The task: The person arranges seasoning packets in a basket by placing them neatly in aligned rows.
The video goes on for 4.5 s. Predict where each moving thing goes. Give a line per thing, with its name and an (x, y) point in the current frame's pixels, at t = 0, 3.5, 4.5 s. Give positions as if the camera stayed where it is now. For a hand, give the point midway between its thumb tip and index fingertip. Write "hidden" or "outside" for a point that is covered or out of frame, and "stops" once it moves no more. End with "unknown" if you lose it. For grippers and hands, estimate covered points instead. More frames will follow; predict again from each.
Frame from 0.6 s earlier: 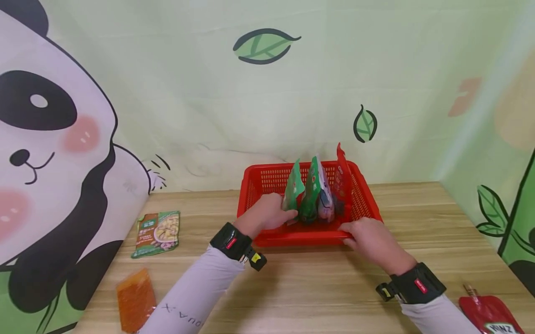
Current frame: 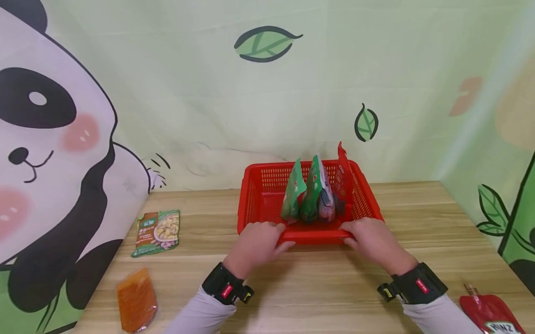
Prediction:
red Heinz ketchup pouch: (496, 321) (443, 270) (347, 228)
left hand: (283, 236) (278, 235) (304, 231)
right hand: (333, 233) (442, 287) (348, 236)

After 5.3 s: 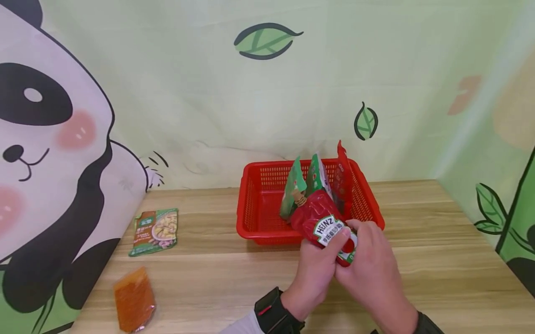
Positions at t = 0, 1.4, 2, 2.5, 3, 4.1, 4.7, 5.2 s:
red Heinz ketchup pouch: (324, 227) (332, 262) (313, 244) (291, 184) (273, 174) (269, 184) (268, 189) (267, 194)
left hand: (334, 218) (337, 244) (311, 240) (281, 234) (278, 233) stops
right hand: (330, 236) (314, 231) (295, 217) (279, 162) (264, 149) (262, 161) (261, 167) (259, 173)

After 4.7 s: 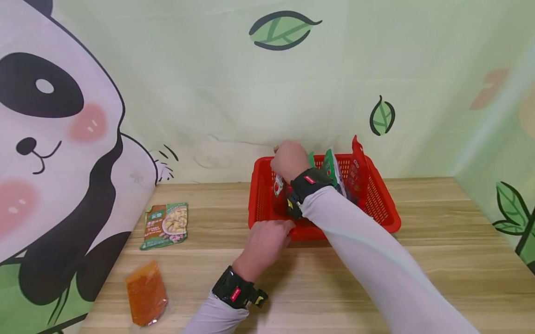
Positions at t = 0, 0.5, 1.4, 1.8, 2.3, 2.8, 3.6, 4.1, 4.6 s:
left hand: (287, 229) (286, 230) (288, 229) (288, 229) (287, 229) (289, 229) (288, 229) (244, 197) (171, 194)
right hand: (272, 162) (270, 169) (273, 174) (274, 176) (278, 180) (314, 205) (341, 230) stops

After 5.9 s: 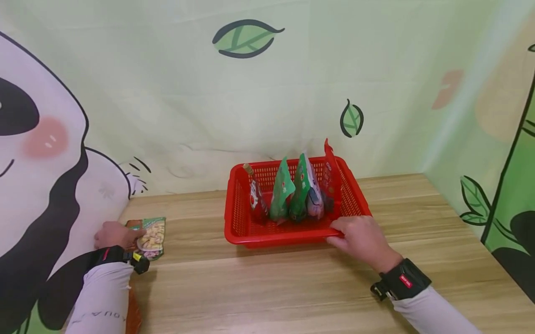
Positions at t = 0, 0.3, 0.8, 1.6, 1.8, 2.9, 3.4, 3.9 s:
green and brown soup seasoning packet: (146, 238) (148, 238) (150, 235) (172, 231) (185, 235) (272, 248) (293, 219) (285, 214)
left hand: (137, 227) (138, 226) (147, 220) (170, 207) (182, 211) (260, 222) (276, 216) (301, 227)
right hand: (320, 231) (319, 231) (319, 231) (314, 231) (308, 230) (275, 254) (289, 234) (299, 254)

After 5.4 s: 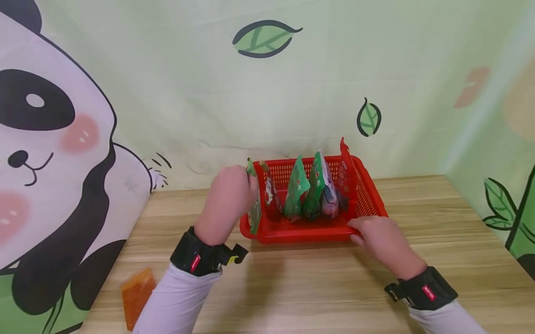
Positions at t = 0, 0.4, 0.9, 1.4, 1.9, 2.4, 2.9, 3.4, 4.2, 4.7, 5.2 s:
green and brown soup seasoning packet: (253, 198) (254, 196) (257, 197) (257, 193) (260, 196) (260, 203) (263, 209) (263, 211) (264, 197) stops
left hand: (248, 186) (252, 181) (255, 177) (253, 173) (256, 181) (260, 190) (263, 194) (265, 198) (253, 192) (215, 209) (167, 244)

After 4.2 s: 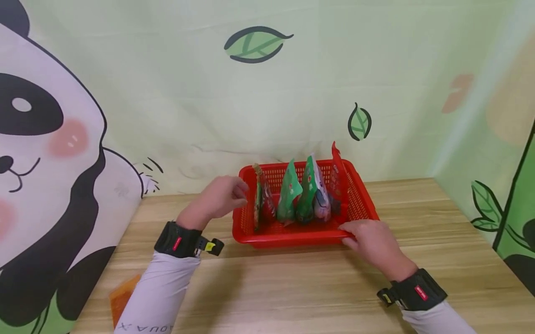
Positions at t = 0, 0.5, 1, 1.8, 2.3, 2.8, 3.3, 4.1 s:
clear packet of orange sauce: (123, 299) (123, 299) (123, 299) (136, 304) (136, 303) (145, 299) (167, 277) (222, 260)
left hand: (246, 196) (207, 213) (158, 250) (151, 270) (149, 277) (155, 267) (178, 252) (232, 241)
right hand: (331, 230) (331, 230) (331, 230) (331, 231) (331, 230) (331, 230) (331, 230) (316, 230)

